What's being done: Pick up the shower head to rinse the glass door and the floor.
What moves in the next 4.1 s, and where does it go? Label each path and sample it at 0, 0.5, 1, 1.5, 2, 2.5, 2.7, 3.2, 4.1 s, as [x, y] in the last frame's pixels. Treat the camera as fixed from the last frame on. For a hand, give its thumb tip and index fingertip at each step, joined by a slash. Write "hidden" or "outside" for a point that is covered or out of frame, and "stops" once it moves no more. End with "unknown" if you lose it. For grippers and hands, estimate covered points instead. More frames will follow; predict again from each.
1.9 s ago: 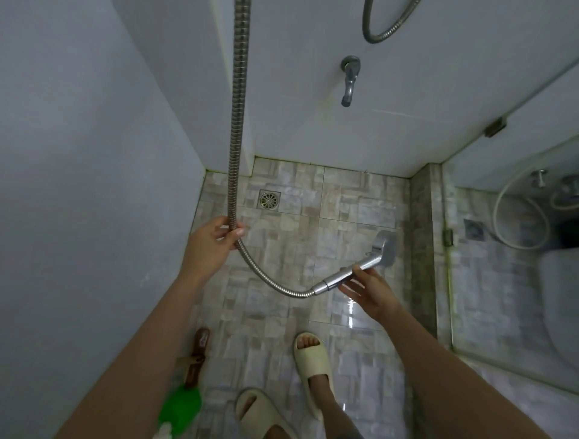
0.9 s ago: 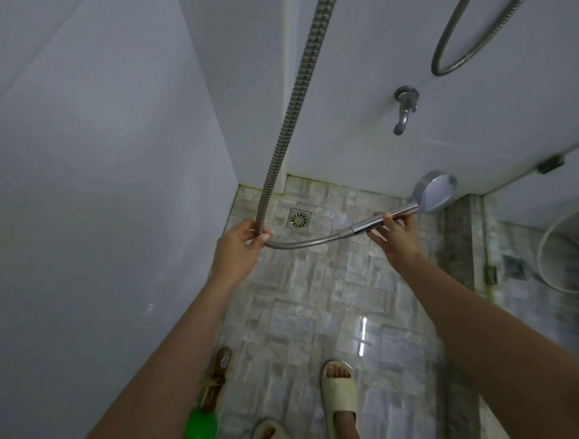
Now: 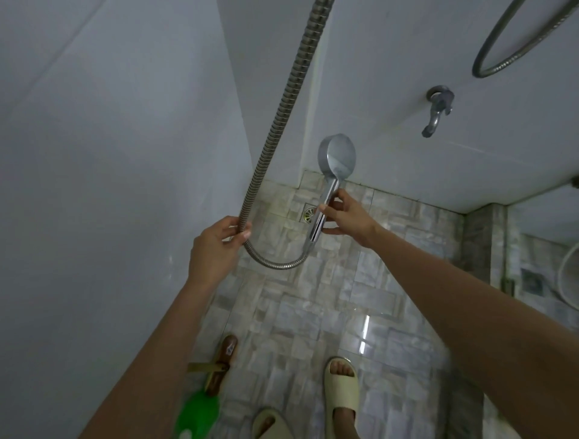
chrome shower head: [331, 183] [302, 214] [347, 235] outside hidden hidden hidden hidden hidden
metal shower hose: [271, 145] [268, 161] [299, 174] [401, 121] outside outside outside outside hidden
left hand: [251, 229]/[253, 224] [243, 263]/[242, 257] [270, 292]/[271, 283] [373, 249]/[356, 233] outside outside outside outside unknown
right hand: [320, 207]/[322, 201] [299, 241]/[298, 232] [337, 259]/[343, 253] [525, 246]/[537, 247] outside unknown

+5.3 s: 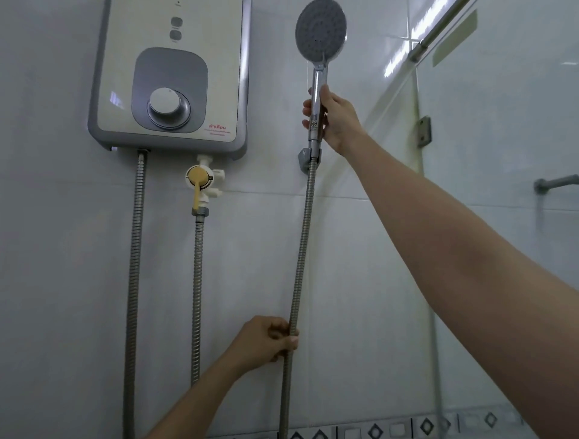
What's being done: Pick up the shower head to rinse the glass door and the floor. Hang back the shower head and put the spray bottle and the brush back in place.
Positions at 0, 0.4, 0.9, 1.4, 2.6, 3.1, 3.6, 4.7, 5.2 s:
metal shower hose: [287, 380] [287, 393] outside hidden hidden hidden hidden hidden hidden
left hand: [298, 339]/[296, 338] [297, 351]/[296, 348] outside unknown
right hand: [320, 90]/[307, 101] [324, 106]/[309, 114] [226, 362]/[220, 353] unknown

